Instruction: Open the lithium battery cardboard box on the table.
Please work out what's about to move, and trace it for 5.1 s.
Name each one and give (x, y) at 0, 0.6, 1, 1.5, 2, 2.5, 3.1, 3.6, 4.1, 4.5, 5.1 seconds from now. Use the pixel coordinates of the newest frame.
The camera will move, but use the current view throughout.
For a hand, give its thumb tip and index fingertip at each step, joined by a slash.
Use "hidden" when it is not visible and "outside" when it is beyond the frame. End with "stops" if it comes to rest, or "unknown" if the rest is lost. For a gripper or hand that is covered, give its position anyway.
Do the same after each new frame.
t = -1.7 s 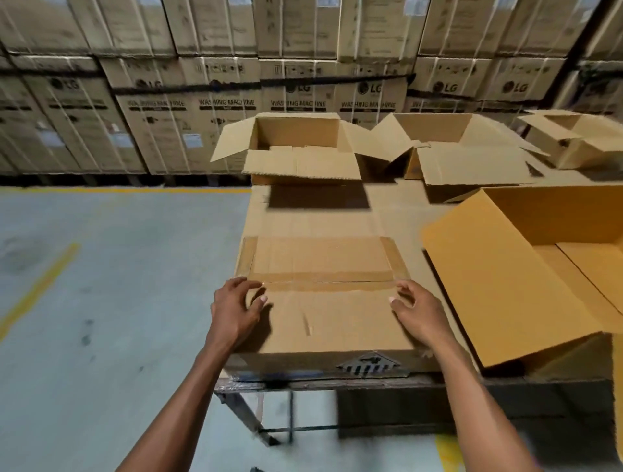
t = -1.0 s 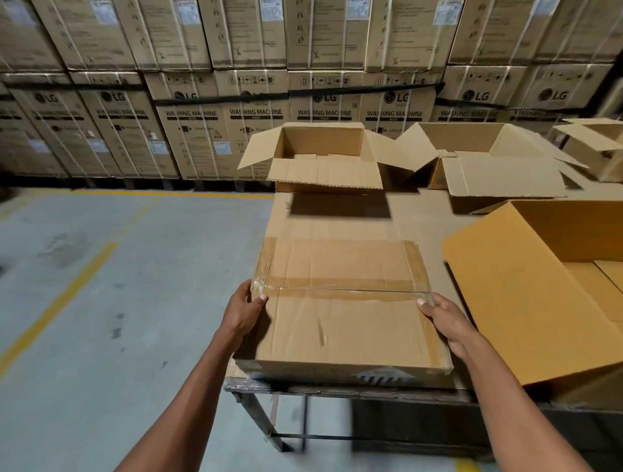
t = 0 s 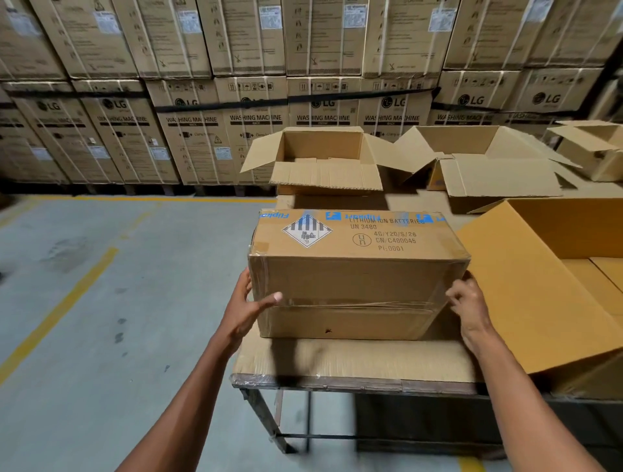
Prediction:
lithium battery cardboard box: (355, 272) (357, 267) (355, 280) (346, 292) (348, 294) (346, 294) (344, 299) stops
left hand: (279, 289)/(261, 263) (261, 246)/(259, 238) (269, 321)/(257, 289) (267, 359)/(257, 323) (280, 302)/(257, 276) (272, 295)/(277, 329) (336, 347)/(340, 343) (365, 308)/(340, 292) (302, 276)/(271, 248) (280, 329)/(260, 296) (276, 332)/(260, 296)
right hand: (444, 287)/(445, 279) (454, 248)/(446, 245) (436, 325)/(444, 298) (415, 365)/(431, 337) (430, 298)/(435, 287) (444, 303)/(427, 311) (361, 370)/(362, 336) (361, 372)/(367, 339) (363, 373)/(365, 338) (363, 373)/(363, 338) (318, 310)/(341, 301)

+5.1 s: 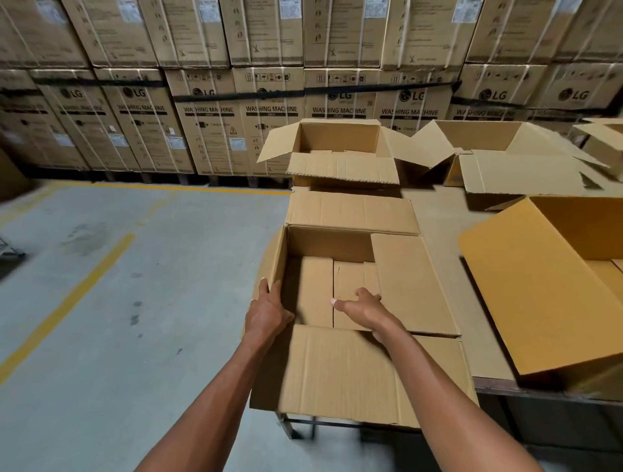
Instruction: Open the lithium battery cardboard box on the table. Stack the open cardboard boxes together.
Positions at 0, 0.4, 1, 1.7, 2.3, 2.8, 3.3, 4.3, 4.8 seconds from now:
left hand: (291, 317)/(276, 282) (290, 317)/(275, 282) (294, 314)/(277, 279) (294, 299)/(279, 282) (339, 297)/(334, 276) (359, 316)/(358, 294) (276, 352)/(271, 331) (138, 229)/(142, 219) (147, 172)/(152, 170)
right hand: (333, 298)/(356, 291) (381, 272)/(402, 243) (409, 297)/(435, 279) (424, 303)/(443, 283) (415, 308)/(426, 292) (430, 326)/(441, 308) (341, 337)/(343, 317) (180, 226)/(183, 215) (184, 173)/(189, 168)

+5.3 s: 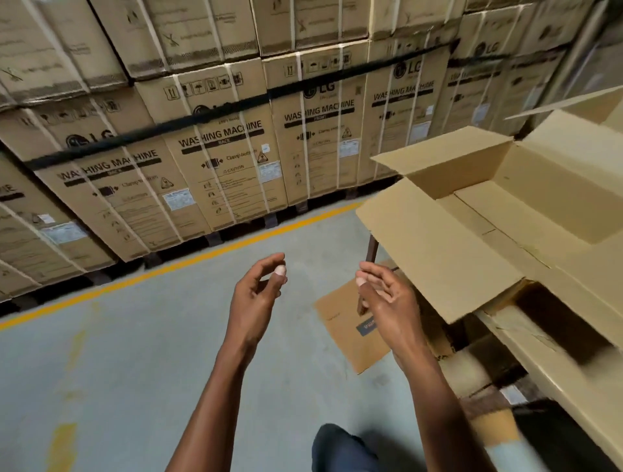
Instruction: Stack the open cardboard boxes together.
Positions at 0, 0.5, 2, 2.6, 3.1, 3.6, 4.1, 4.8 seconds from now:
large plain brown cardboard box: (589, 122) (589, 122) (589, 122) (589, 122) (589, 122) (589, 122) outside outside
left hand: (281, 266)/(285, 253) (302, 130)/(306, 127) (465, 54)/(472, 61) (560, 50)/(566, 52) outside outside outside outside
right hand: (361, 280)/(361, 264) (357, 142)/(358, 135) (485, 69)/(490, 66) (555, 78)/(565, 78) (590, 96)/(600, 99) (604, 88)/(607, 95) (597, 84)/(601, 87) (605, 79)/(613, 81)

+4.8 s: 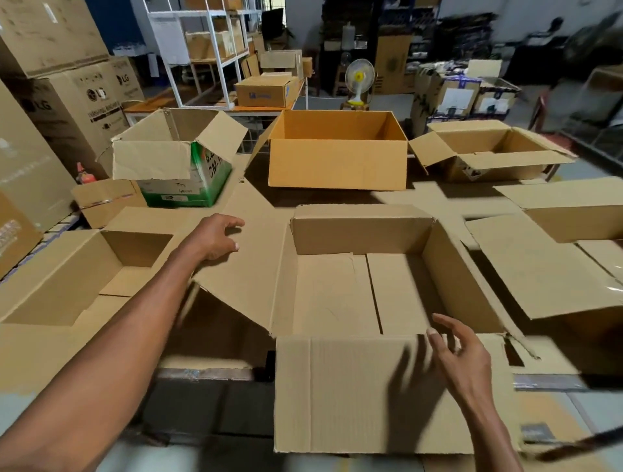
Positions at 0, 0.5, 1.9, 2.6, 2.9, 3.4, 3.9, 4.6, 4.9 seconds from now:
large plain brown cardboard box: (362, 292) (337, 295) (339, 292) (342, 291) (348, 296) (420, 419) outside outside outside
left hand: (236, 249)/(241, 221) (216, 251)/(224, 222) (229, 242)/(240, 216) (221, 247)/(235, 212) (224, 242)/(247, 203) (300, 323)/(342, 279) outside outside outside
right hand: (429, 331)/(432, 316) (466, 296)/(463, 289) (448, 228)/(433, 213) (483, 241)/(459, 220) (518, 307)/(502, 266) outside unknown

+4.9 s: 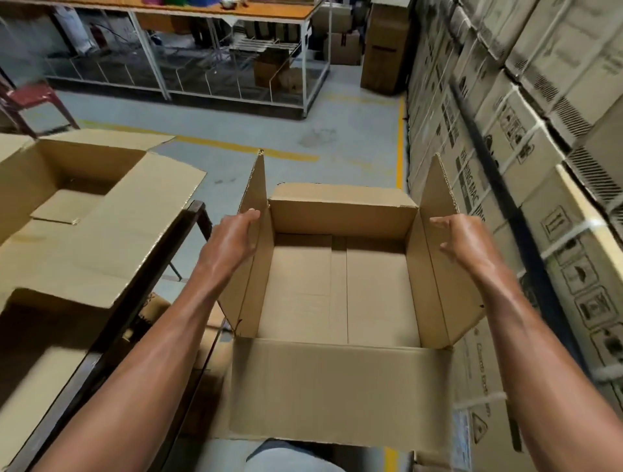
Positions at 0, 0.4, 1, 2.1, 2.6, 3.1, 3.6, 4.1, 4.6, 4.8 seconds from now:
large plain brown cardboard box: (341, 287) (333, 180) (288, 107) (122, 55) (29, 54) outside outside outside outside outside
left hand: (237, 245)/(257, 209) (252, 149)/(265, 124) (224, 90)/(227, 76) (56, 52)/(45, 40) outside outside outside outside outside outside
right hand: (444, 251)/(435, 217) (406, 149)/(402, 126) (335, 76)/(323, 67) (146, 25)/(129, 20) (44, 22)/(26, 18) outside outside outside outside outside

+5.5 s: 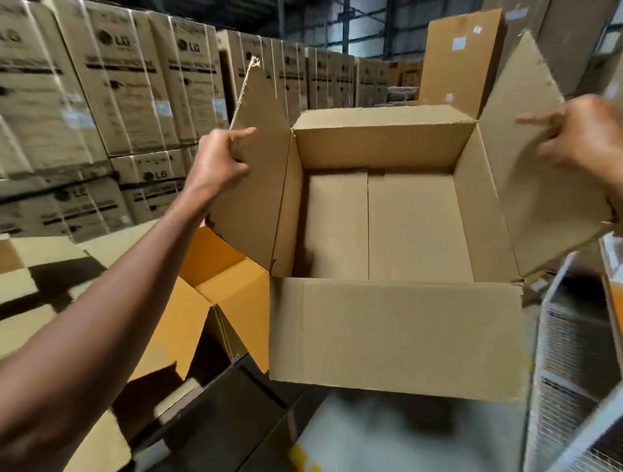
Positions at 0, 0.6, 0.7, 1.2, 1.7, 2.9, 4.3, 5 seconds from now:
large plain brown cardboard box: (385, 224) (296, 191) (281, 191) (269, 195) (273, 222) (259, 238) (263, 236) (285, 213)
left hand: (236, 168)/(248, 128) (161, 170)/(159, 137) (151, 171)/(148, 139) (136, 177)/(131, 149) (157, 220)/(153, 207) (164, 263)/(155, 246) (165, 266)/(161, 254) (213, 235)/(200, 222)
right hand: (522, 152)/(517, 113) (358, 131)/(346, 109) (345, 130)/(331, 113) (312, 128)/(296, 120) (303, 164)/(287, 161) (299, 197)/(284, 195) (312, 201)/(305, 198) (289, 176)/(283, 173)

